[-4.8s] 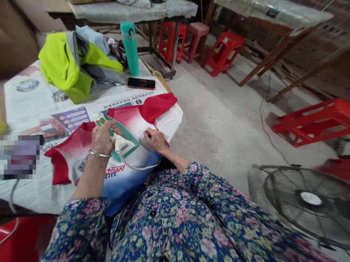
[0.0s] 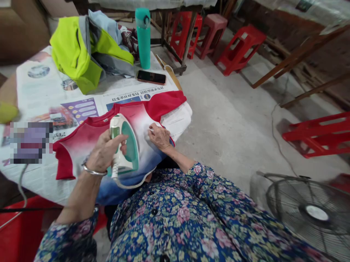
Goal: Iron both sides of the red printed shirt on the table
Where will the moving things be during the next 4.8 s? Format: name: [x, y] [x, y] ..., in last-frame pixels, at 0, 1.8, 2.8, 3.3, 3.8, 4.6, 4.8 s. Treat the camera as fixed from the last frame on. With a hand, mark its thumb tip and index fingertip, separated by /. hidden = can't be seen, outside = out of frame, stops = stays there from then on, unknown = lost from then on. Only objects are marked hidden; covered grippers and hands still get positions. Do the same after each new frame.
white and teal iron: hidden [119, 133] [130, 127] [132, 128] [130, 130] [123, 131] [126, 130]

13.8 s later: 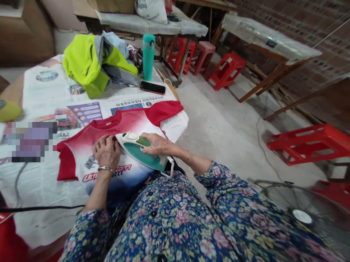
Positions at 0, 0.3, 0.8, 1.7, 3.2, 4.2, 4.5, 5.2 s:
white and teal iron: [142, 150] [143, 151] [147, 145] [140, 149] [144, 147] [141, 147] [140, 147] [147, 133]
right hand: [142, 152]/[141, 145] [143, 152]/[142, 145] [145, 145]/[147, 139] [141, 151]/[139, 144] [141, 148]/[143, 141] [141, 147]/[139, 141] [141, 149]/[138, 142] [145, 132]/[146, 127]

